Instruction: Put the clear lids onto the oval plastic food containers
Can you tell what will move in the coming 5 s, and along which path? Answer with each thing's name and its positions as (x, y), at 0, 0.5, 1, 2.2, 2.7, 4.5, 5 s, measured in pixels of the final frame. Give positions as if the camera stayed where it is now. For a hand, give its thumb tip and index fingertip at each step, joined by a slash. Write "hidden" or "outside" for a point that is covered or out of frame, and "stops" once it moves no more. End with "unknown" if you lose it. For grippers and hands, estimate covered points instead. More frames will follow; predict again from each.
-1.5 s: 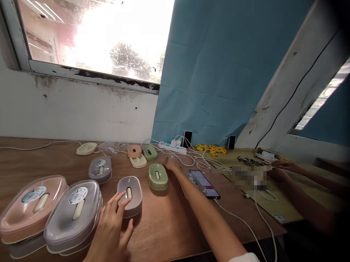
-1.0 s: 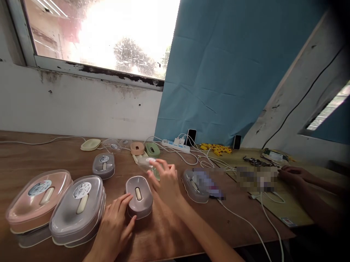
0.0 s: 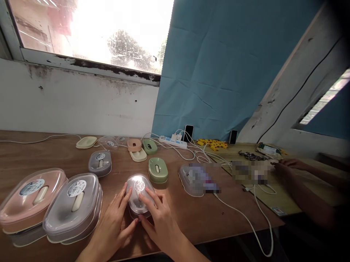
clear oval lid with round sticker: (139, 191) (139, 193) (130, 191) stops
small mauve oval container: (139, 198) (139, 200) (130, 197) stops
small pink oval container: (134, 145) (134, 145) (134, 145) (141, 146) (134, 155) (124, 163) (121, 162)
left hand: (132, 215)/(132, 188) (132, 218)/(131, 189) (131, 211)/(128, 187) (130, 210)/(126, 187) (128, 210)/(126, 189) (126, 212)/(130, 192) (125, 212)/(130, 192)
right hand: (145, 215)/(138, 196) (143, 223)/(135, 200) (146, 158)/(144, 153) (140, 144)/(143, 145) (140, 164)/(139, 161) (120, 155)/(123, 154) (104, 150)/(113, 140)

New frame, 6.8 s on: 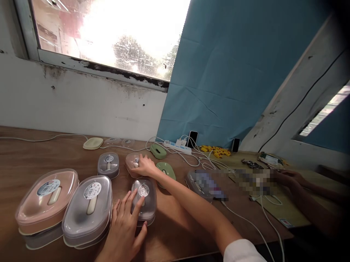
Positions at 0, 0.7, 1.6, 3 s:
small pink oval container: (134, 165) (135, 167) (134, 168) (160, 198)
clear oval lid with round sticker: (135, 162) (135, 163) (135, 164) (159, 192)
left hand: (139, 218)/(146, 198) (138, 218)/(145, 197) (138, 220)/(146, 198) (142, 225)/(151, 210)
right hand: (131, 171)/(139, 159) (129, 173)/(137, 160) (130, 172)/(139, 162) (157, 209)/(161, 192)

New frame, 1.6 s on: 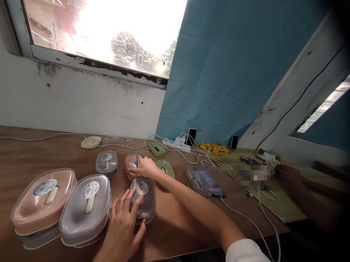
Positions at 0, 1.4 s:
small pink oval container: (133, 166) (159, 196)
clear oval lid with round sticker: (134, 162) (158, 190)
left hand: (137, 217)/(144, 196) (140, 223)/(150, 208)
right hand: (128, 171)/(138, 160) (156, 207)/(160, 190)

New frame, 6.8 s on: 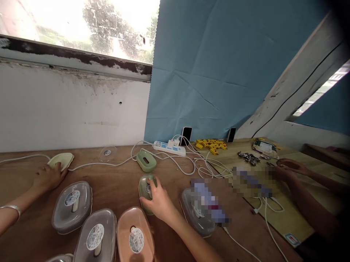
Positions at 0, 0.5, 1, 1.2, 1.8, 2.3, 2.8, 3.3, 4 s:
cream oval tray: (61, 162) (61, 162) (59, 162) (60, 162) (75, 158) (88, 154) (96, 170) (106, 188) (97, 195)
small green oval container: (147, 160) (147, 160) (147, 160) (147, 160) (143, 159) (136, 155) (128, 163) (115, 175) (108, 183)
right hand: (143, 198)/(147, 182) (146, 199)/(148, 184) (142, 198)/(149, 173) (141, 182)/(151, 164) (141, 170)/(144, 164) (127, 158)/(136, 159) (117, 160)/(127, 166) (103, 173)/(117, 173) (96, 198)/(108, 181)

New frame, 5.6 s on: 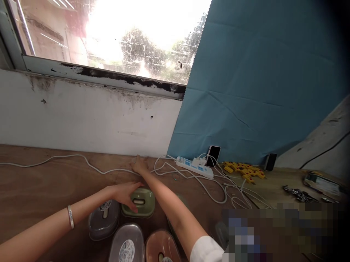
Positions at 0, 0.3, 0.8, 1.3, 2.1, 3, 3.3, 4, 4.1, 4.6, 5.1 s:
clear oval lid with round sticker: hidden (138, 163) (148, 151) (151, 169) (151, 172) (151, 177) (151, 179) (150, 179) (150, 179) (152, 179) (159, 172)
cream oval tray: (138, 214) (140, 215) (139, 211) (142, 213) (143, 215) (147, 215) (146, 215) (148, 213) (148, 213) (145, 208) (145, 208)
small green oval container: (139, 202) (140, 202) (140, 200) (143, 201) (144, 201) (147, 203) (146, 203) (148, 201) (148, 201) (145, 197) (145, 196)
left hand: (137, 212)/(145, 185) (129, 227)/(147, 187) (133, 215)/(146, 186) (135, 214)/(148, 186) (136, 217)/(150, 187) (137, 219)/(151, 188) (136, 220)/(151, 188) (138, 216)/(152, 189) (138, 216)/(152, 189) (140, 209)/(150, 182) (140, 208)/(147, 183)

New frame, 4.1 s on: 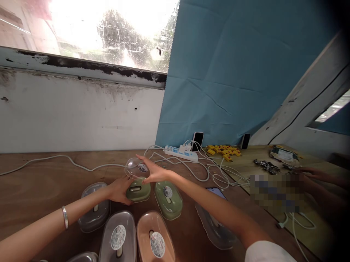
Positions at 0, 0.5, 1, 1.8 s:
clear oval lid with round sticker: (137, 169) (138, 168) (146, 162) (146, 168)
left hand: (129, 204)/(141, 179) (130, 198)/(138, 172) (130, 197)/(136, 174) (130, 201)/(138, 175)
right hand: (143, 185)/(136, 155) (143, 184)/(138, 154) (145, 175)/(148, 152) (148, 181)/(144, 157)

